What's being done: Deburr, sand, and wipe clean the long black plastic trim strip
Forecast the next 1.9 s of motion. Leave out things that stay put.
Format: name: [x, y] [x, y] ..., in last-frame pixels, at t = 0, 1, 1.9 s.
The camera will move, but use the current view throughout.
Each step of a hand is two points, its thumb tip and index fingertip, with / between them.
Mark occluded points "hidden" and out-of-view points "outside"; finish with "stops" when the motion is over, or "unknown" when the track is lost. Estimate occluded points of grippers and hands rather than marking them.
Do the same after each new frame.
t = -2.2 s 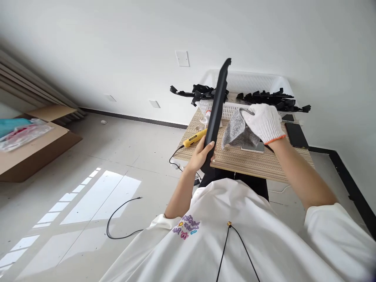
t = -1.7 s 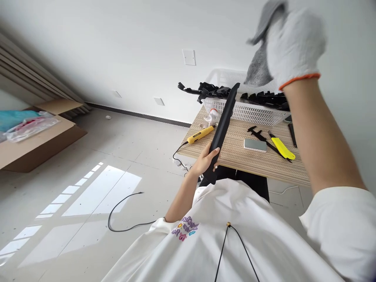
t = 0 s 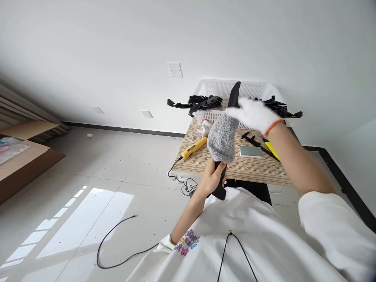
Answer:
gray cleaning cloth: [222, 139] [239, 77] [217, 156]
left hand: [229, 159]/[222, 164] [230, 165]/[231, 163] unknown
right hand: [224, 110]/[235, 108] [231, 90]/[242, 76] [214, 175]/[216, 162]

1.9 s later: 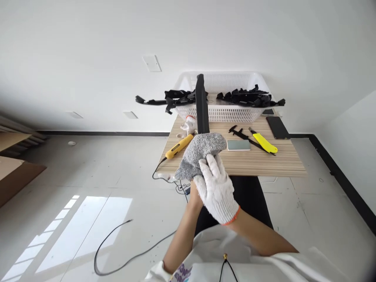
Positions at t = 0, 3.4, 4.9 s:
long black plastic trim strip: hidden [219, 157] [214, 172]
gray cleaning cloth: [200, 154] hidden [210, 139]

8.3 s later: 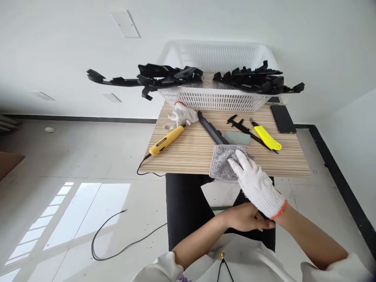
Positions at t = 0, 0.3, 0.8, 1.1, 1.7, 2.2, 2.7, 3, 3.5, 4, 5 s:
long black plastic trim strip: [220, 141] [230, 136] [172, 159] [161, 164] [127, 182] [139, 178] [139, 182] [143, 182] [134, 181] [133, 187] [137, 190]
gray cleaning cloth: [228, 162] [245, 162] [223, 182] [211, 186] [203, 189] [203, 185] [200, 193] [208, 192] [201, 206] [221, 188] hidden
left hand: [278, 232]/[273, 227] [220, 170]/[220, 173] [191, 155]/[192, 167] [180, 160]/[183, 170] [149, 172]/[159, 181] [158, 172]/[166, 180] [140, 177]/[151, 184] [138, 178]/[150, 183] [134, 180]/[149, 183] [118, 188]/[140, 185] [99, 195]/[132, 191]
right hand: [247, 172]/[231, 158] [265, 172]/[255, 157] [241, 186]/[231, 181] [230, 188]/[218, 183] [214, 187]/[205, 182] [214, 192]/[204, 185] [220, 200]/[210, 191] [223, 201]/[211, 193] [228, 220]/[208, 198] [227, 199]/[217, 186] unknown

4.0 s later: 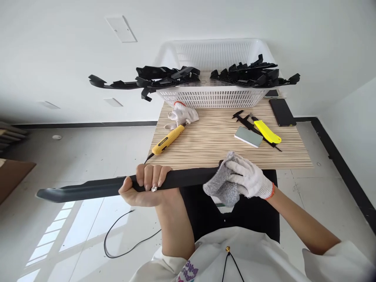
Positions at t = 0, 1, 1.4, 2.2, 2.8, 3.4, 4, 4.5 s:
long black plastic trim strip: [138, 183] [142, 186] [164, 178] [150, 183] [150, 181] [110, 205] [102, 199] [101, 220]
gray cleaning cloth: [223, 183] hidden hidden [215, 142] [210, 154] [211, 155] [209, 157] hidden
left hand: [124, 184]/[145, 182] [107, 191]/[138, 188] [124, 182]/[149, 182] [110, 189]/[137, 185] [115, 188]/[142, 185] [97, 205]/[136, 192] [102, 207]/[139, 195] [126, 217]/[158, 199]

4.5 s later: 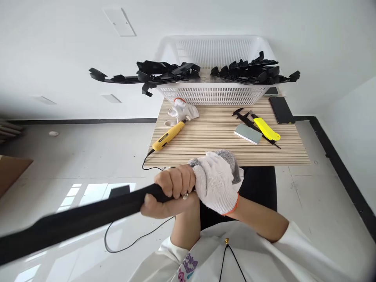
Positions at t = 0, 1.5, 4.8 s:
long black plastic trim strip: [109, 211] [108, 156] hidden
gray cleaning cloth: hidden [218, 163] [233, 185]
left hand: [132, 208]/[162, 193] [151, 166]/[182, 145] unknown

